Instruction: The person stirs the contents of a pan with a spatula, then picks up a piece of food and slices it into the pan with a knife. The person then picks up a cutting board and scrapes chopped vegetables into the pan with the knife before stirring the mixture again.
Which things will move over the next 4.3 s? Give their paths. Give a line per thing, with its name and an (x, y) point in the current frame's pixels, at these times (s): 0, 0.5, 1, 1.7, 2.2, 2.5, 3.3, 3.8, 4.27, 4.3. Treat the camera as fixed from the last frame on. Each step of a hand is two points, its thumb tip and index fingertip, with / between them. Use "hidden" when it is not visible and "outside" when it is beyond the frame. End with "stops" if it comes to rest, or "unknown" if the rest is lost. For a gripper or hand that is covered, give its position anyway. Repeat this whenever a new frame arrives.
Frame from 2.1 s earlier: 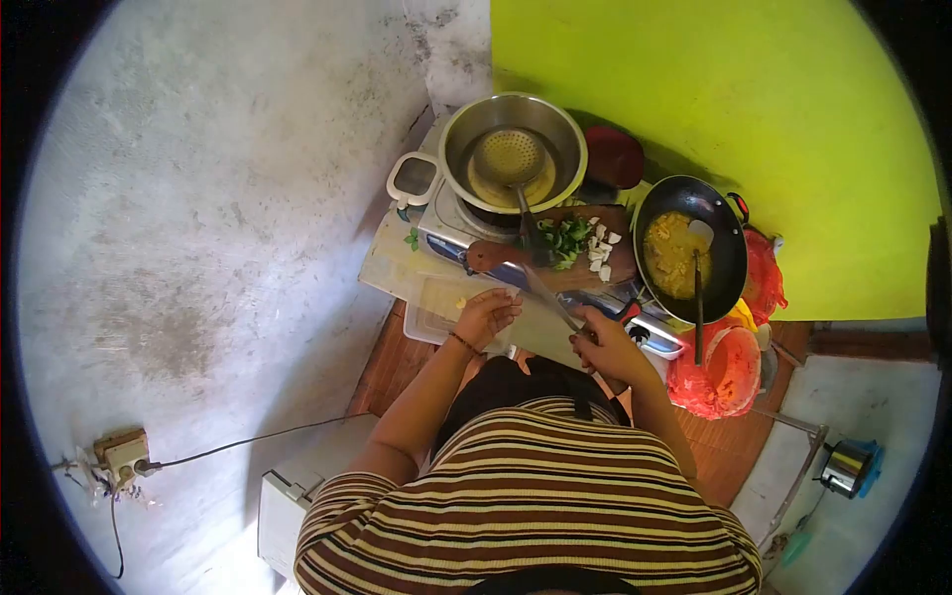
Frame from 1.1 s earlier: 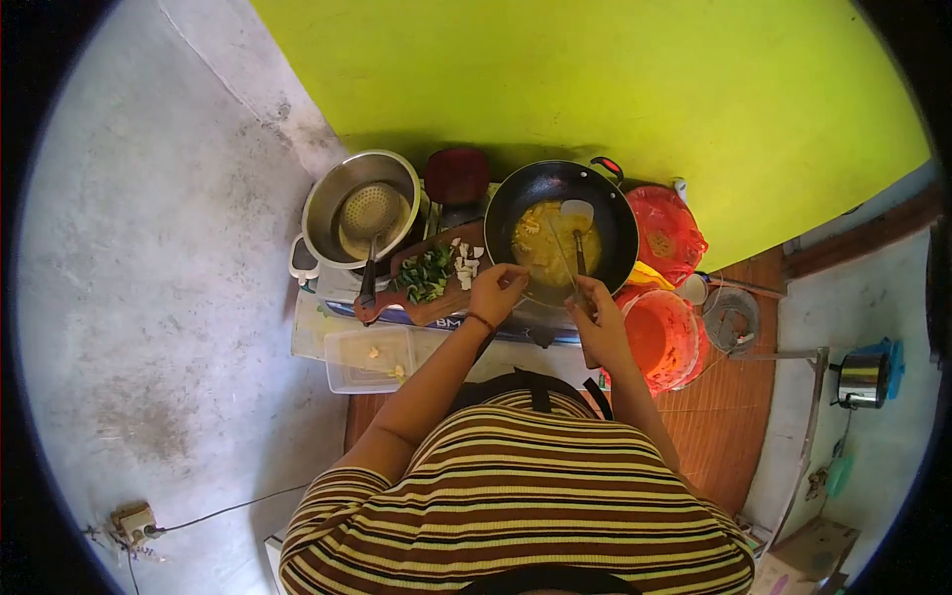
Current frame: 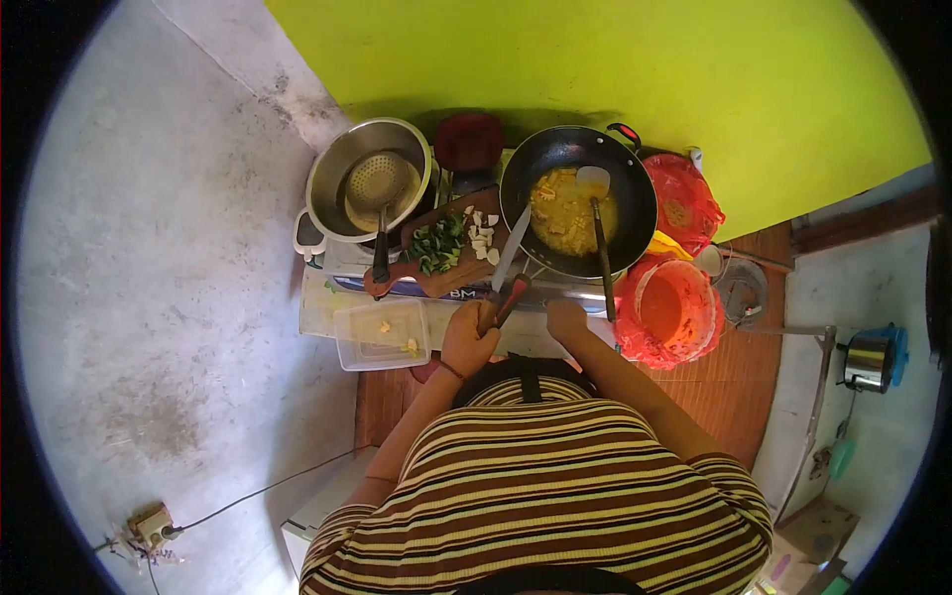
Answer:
kitchen knife with wooden handle: (503, 268) (510, 269) (510, 265) (508, 264) (509, 262) (511, 256) (507, 252) (517, 250) stops
metal spatula with dark handle: (601, 238) (601, 238) (601, 238) (601, 238) (601, 238) (600, 235) (640, 273) (607, 233) (623, 278) (621, 278)
left hand: (492, 328)/(489, 312) (500, 327)/(496, 306) (499, 324)/(495, 308) (497, 323)/(496, 306) (497, 318)/(494, 306) (502, 314)/(493, 304) (515, 312)/(497, 298) stops
right hand: (553, 313)/(554, 312) (553, 308)/(554, 310) (554, 309)/(556, 312) (553, 309)/(554, 310) (545, 313)/(550, 312) (600, 281)/(616, 279) (684, 327)/(676, 305) (628, 288)/(628, 262) (660, 336)/(655, 310) (659, 337)/(654, 311)

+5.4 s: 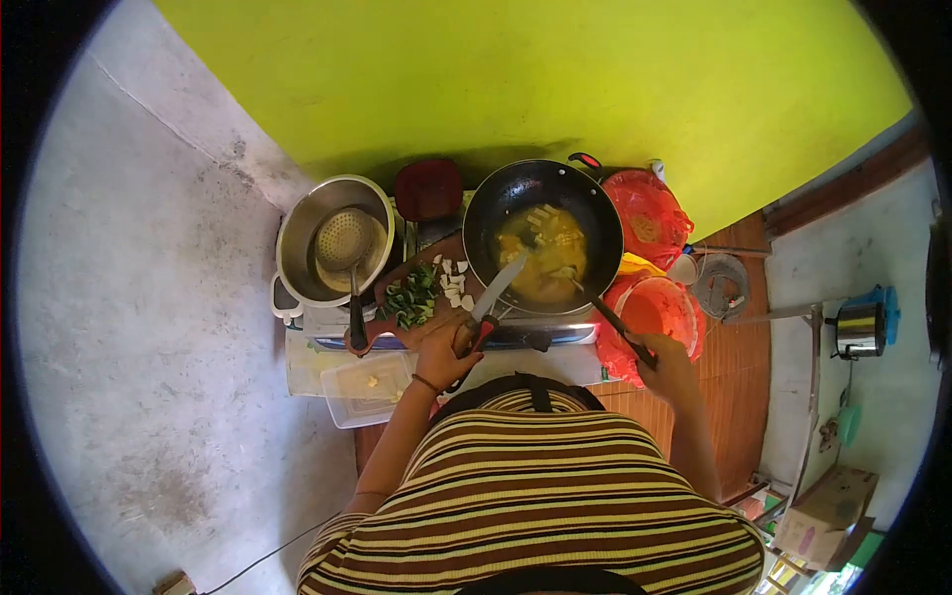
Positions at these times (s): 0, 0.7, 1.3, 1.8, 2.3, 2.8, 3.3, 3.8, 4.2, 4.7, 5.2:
metal spatula with dark handle: (601, 306) (585, 282) (594, 280) (567, 290) (589, 256) (558, 292) (560, 286) (586, 280) (553, 263) (562, 252) (582, 252)
right hand: (643, 360)/(633, 336) (597, 311)/(593, 296) (608, 321)/(605, 308) (589, 331)/(585, 309) (601, 306)/(604, 287) (582, 312)/(573, 298) (582, 332)/(583, 307) (597, 316)/(596, 296) (575, 308)/(575, 285) (584, 299)/(585, 276) (599, 298)/(601, 278)

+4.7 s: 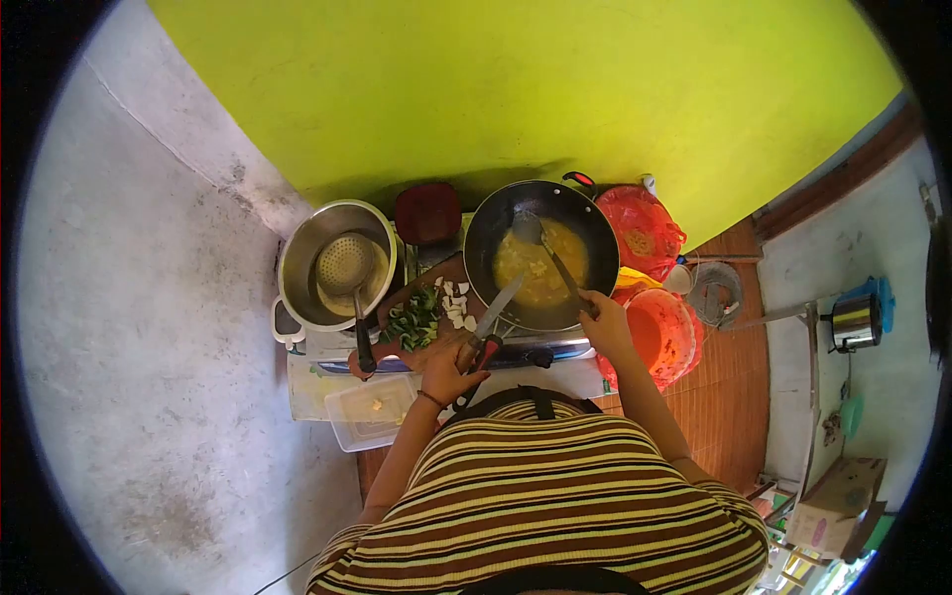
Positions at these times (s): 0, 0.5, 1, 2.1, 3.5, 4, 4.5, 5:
metal spatula with dark handle: (561, 269) (581, 268) (552, 272) (565, 282) (566, 295) stops
left hand: (486, 378)/(472, 340) (486, 377)/(472, 340) (485, 376)/(471, 341) (484, 377)/(471, 337) (490, 384)/(470, 365) (489, 382)/(474, 351) (489, 384)/(468, 368) (487, 387)/(469, 365)
right hand: (586, 313)/(586, 292) (600, 312)/(601, 293) (585, 315)/(573, 292) (579, 337)/(577, 309) (531, 363)/(536, 366) stops

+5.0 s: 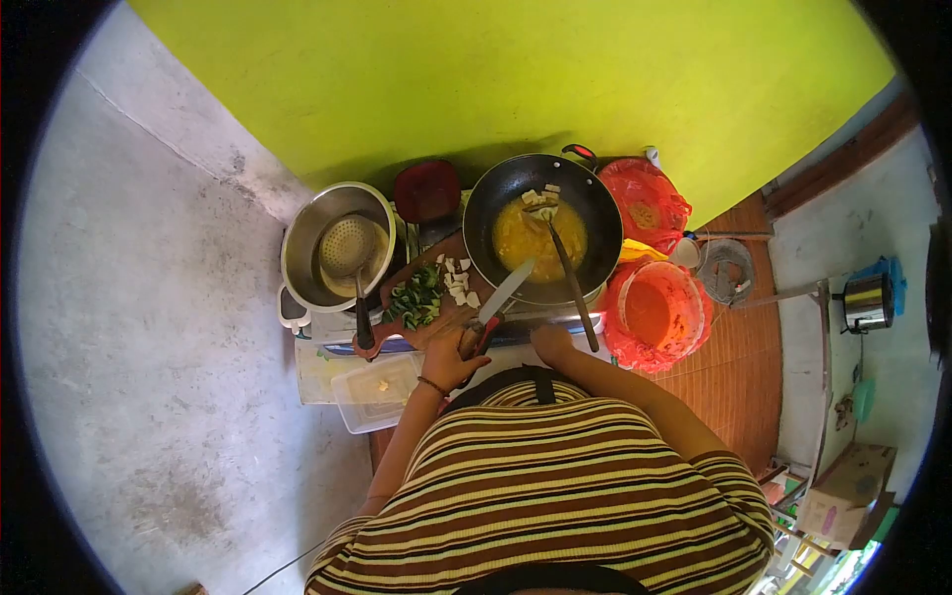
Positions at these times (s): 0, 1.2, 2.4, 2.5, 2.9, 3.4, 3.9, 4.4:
kitchen knife with wooden handle: (494, 303) (494, 303) (479, 301) (469, 295) (468, 290) (434, 332) (434, 327) (443, 324)
left hand: (488, 362)/(469, 340) (489, 360)/(473, 334) (481, 353)/(462, 339) (476, 345)/(458, 335) (488, 355)/(471, 328) (386, 347)/(373, 332) (380, 334)/(376, 324) (387, 363)/(378, 348)
right hand: (534, 338)/(542, 342) (537, 340)/(543, 343) (533, 357)/(537, 349) (523, 361)/(528, 352) (460, 339)/(472, 329) (434, 368)/(439, 364) (433, 365)/(439, 363) (439, 362)/(447, 359)

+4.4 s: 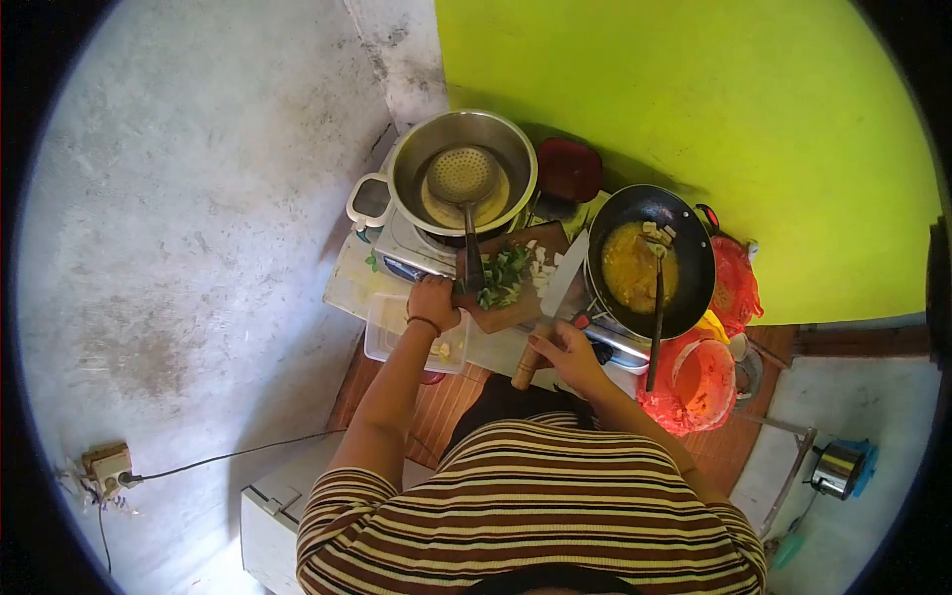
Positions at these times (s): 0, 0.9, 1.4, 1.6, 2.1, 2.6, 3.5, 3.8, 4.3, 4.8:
kitchen knife with wooden handle: (552, 303) (585, 304) (637, 302) (631, 300) (619, 297) (633, 291) (641, 292) (642, 295) (643, 303) (647, 296)
wooden cutting board: (513, 278) (497, 290) (533, 288) (546, 279) (577, 261) (582, 263) (587, 272) (590, 279) (589, 272) (585, 260)
chopped white vegetable pieces: (541, 269) (528, 277) (566, 274) (584, 265) (609, 251) (621, 251) (633, 259) (637, 262) (643, 262) (642, 249)
chopped green vegetables: (501, 275) (473, 300) (508, 293) (526, 283) (554, 263) (561, 264) (566, 271) (570, 279) (570, 271) (563, 260)
left hand: (451, 307)/(448, 288) (436, 342)/(426, 329) (469, 343)/(458, 328) (487, 334)/(477, 319) (516, 304)/(507, 292) (522, 308)/(513, 291) (525, 315)/(516, 300) (525, 318)/(519, 303) (530, 316)/(520, 302) (526, 309)/(513, 293)
right hand: (533, 337)/(535, 337) (563, 334)/(562, 327) (620, 334)/(617, 324) (628, 344)/(637, 320) (631, 346)/(636, 312) (644, 330)/(648, 299) (657, 330)/(653, 298) (651, 318)/(648, 288) (646, 336)/(649, 303) (653, 340)/(655, 309)

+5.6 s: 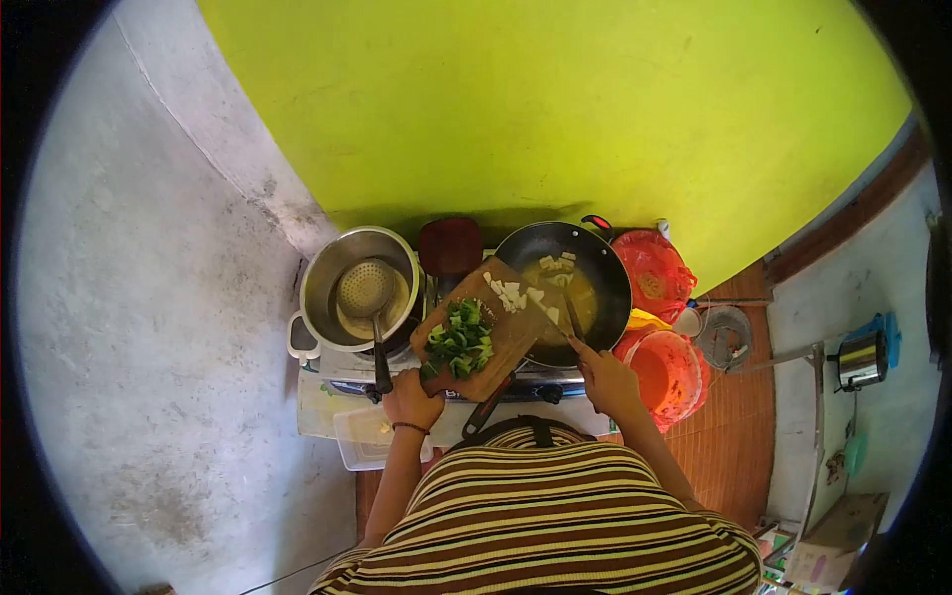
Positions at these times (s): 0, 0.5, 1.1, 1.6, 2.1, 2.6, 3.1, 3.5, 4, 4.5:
kitchen knife with wooden handle: (567, 338) (541, 340) (542, 341) (545, 341) (564, 326) (552, 333) (525, 347) (486, 373) (486, 371) (505, 362)
wooden cutting board: (480, 330) (485, 338) (488, 340) (487, 341) (486, 343) (478, 341) (452, 352) (428, 389) (430, 401) (440, 360)
chopped white vegetable pieces: (515, 296) (518, 300) (528, 303) (530, 299) (548, 291) (547, 299) stops
chopped green vegetables: (460, 339) (464, 347) (466, 350) (466, 352) (466, 353) (456, 351) (431, 365) (410, 405) (414, 414) (428, 375)
left hand: (438, 391)/(423, 380) (439, 400)/(425, 389) (439, 405)/(427, 393) (439, 407)/(427, 396) (436, 408)/(426, 397) (431, 407)/(420, 396) (415, 425)/(401, 412) (401, 459)/(387, 451) (412, 463)/(391, 454) (424, 427)/(410, 418)
right hand: (585, 367)/(577, 339) (563, 370)/(553, 342) (559, 367)/(549, 339) (558, 360)/(550, 336) (565, 346)/(559, 320) (573, 362)/(562, 334) (543, 374)/(537, 342) (507, 401)/(496, 366) (516, 404)/(501, 371) (528, 395)/(511, 370)

